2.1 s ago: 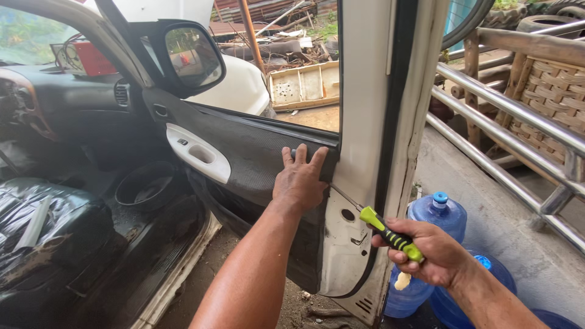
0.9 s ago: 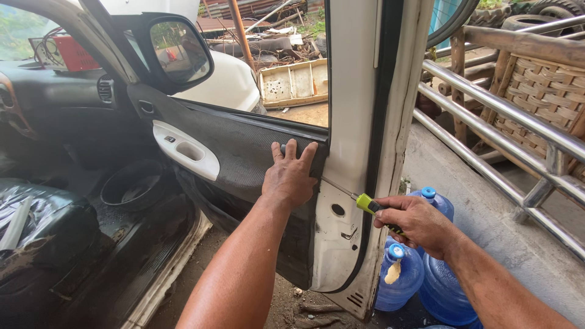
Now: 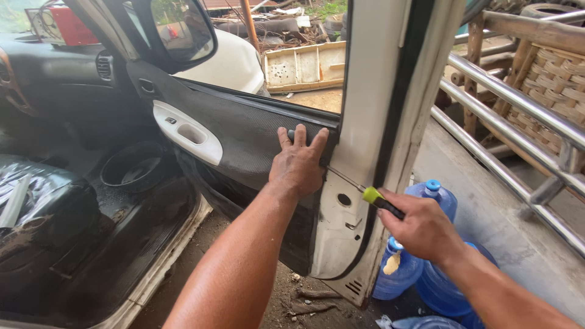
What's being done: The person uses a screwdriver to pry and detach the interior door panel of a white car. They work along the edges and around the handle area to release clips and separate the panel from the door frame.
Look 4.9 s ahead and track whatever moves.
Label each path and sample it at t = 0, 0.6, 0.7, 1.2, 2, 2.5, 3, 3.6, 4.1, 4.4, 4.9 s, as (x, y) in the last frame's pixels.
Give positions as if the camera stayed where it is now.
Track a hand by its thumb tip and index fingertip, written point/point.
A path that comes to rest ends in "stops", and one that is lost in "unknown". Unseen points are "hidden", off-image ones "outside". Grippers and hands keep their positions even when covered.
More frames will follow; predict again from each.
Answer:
green and black screwdriver: (375, 197) (374, 194) (374, 192) (377, 195) (374, 191) (375, 196) (381, 191) (377, 194) (376, 192) (378, 194) (362, 204)
left hand: (319, 172)/(325, 129) (318, 169)/(323, 128) (318, 170)/(322, 129) (322, 168)/(325, 128) (319, 169)/(323, 127) (316, 167)/(325, 128) (325, 169)/(324, 127) (323, 169)/(321, 127) (322, 169)/(321, 127) (314, 155)/(303, 130) (343, 172)/(350, 180)
right hand: (382, 214)/(381, 197) (392, 199)/(374, 198) (386, 209)/(384, 191) (394, 202)/(382, 200) (386, 207)/(387, 192) (382, 213)/(381, 196) (418, 194)/(398, 203) (405, 203)/(398, 199) (390, 214)/(394, 191) (389, 216)/(393, 195) (366, 236)/(375, 211)

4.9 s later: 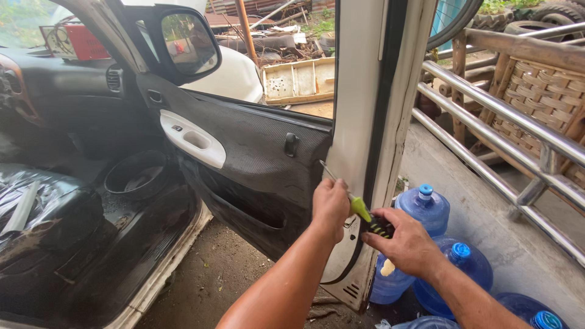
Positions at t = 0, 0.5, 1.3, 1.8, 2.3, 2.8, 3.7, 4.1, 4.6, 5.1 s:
green and black screwdriver: (359, 207) (287, 139) (291, 144) (289, 146) (290, 144) (289, 144) (287, 144) (258, 165) (228, 159) (221, 153)
white car door with dark inner panel: (256, 163) (252, 169) (239, 161) (242, 161) (243, 159) (241, 160) (241, 159) (242, 163) (252, 169) (234, 161)
left hand: (342, 178)/(348, 186) (289, 141)/(290, 123) (291, 143)/(297, 130) (292, 141)/(296, 129) (291, 142)/(295, 129) (291, 141)/(295, 129) (290, 141)/(294, 129) (260, 161)/(264, 161) (229, 159)/(230, 149) (219, 151)/(218, 152)
right hand: (363, 237)/(372, 215) (327, 170)/(324, 175) (322, 164)/(326, 162) (326, 163)/(327, 164) (331, 161)/(331, 163) (320, 165)/(324, 158) (346, 166)/(343, 162) (321, 171)/(326, 176) (313, 184)/(315, 188) (338, 131)/(337, 149)

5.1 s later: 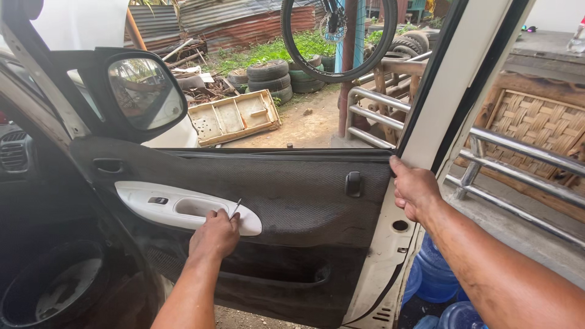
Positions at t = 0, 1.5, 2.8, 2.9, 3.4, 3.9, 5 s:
green and black screwdriver: (233, 213) (249, 218) outside outside outside outside outside
white car door with dark inner panel: (279, 219) (286, 222) (294, 233) stops
small metal screw: hidden hidden (353, 299) outside outside outside hidden
left hand: (235, 212)/(224, 214) (256, 218)/(249, 219) (371, 318)/(359, 308) outside outside outside outside
right hand: (392, 155)/(390, 173) (383, 164)/(385, 179) (359, 285)/(343, 282) (328, 321)/(309, 319) outside outside outside

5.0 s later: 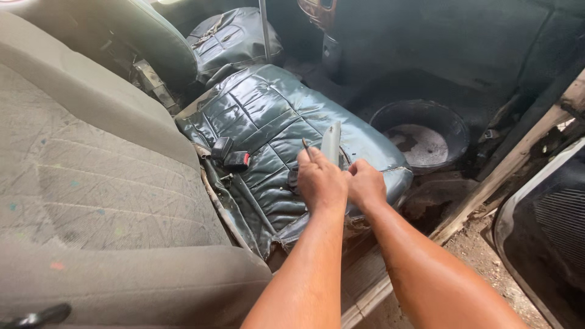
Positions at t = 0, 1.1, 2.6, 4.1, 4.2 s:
green and black screwdriver: (311, 157) hidden outside outside outside
white car door with dark inner panel: (548, 238) (548, 238) outside outside outside
right hand: (343, 175)/(350, 176) outside outside outside outside

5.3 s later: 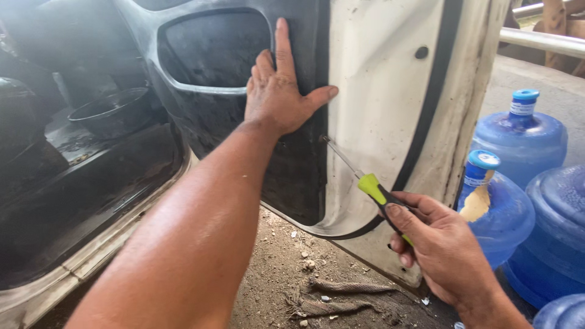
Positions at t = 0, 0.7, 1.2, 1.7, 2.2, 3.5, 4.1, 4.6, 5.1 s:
green and black screwdriver: (373, 189) (380, 179) (378, 181) (378, 181) (383, 175) (393, 170) (395, 162) (388, 167) (394, 165)
left hand: (333, 94)/(275, 20) (329, 91)/(275, 22) (331, 89)/(272, 19) (331, 86)/(274, 19) (331, 83)/(272, 15) (319, 139)/(275, 38) (321, 133)/(275, 29) (320, 134)/(277, 34) (321, 135)/(277, 35)
right hand: (394, 209)/(385, 203) (416, 196)/(399, 191) (411, 201)/(396, 191) (416, 203)/(401, 196) (405, 193)/(400, 189) (426, 170)/(413, 169) (422, 174)/(411, 166) (408, 192)/(403, 163) (421, 185)/(416, 167)

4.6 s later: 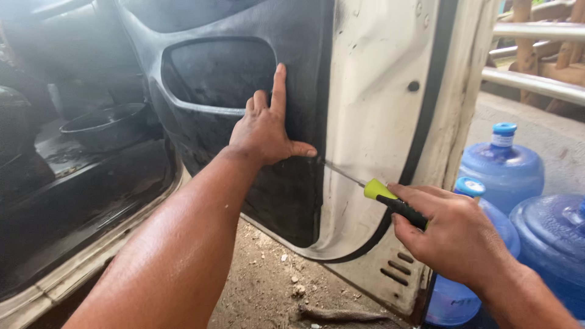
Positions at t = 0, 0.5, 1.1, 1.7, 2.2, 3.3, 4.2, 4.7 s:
right hand: (399, 218)/(394, 189) (411, 211)/(407, 193) (398, 225)/(398, 196) (393, 224)/(393, 197) (396, 225)/(390, 206) (400, 218)/(398, 191) (422, 201)/(412, 197) (408, 212)/(416, 184)

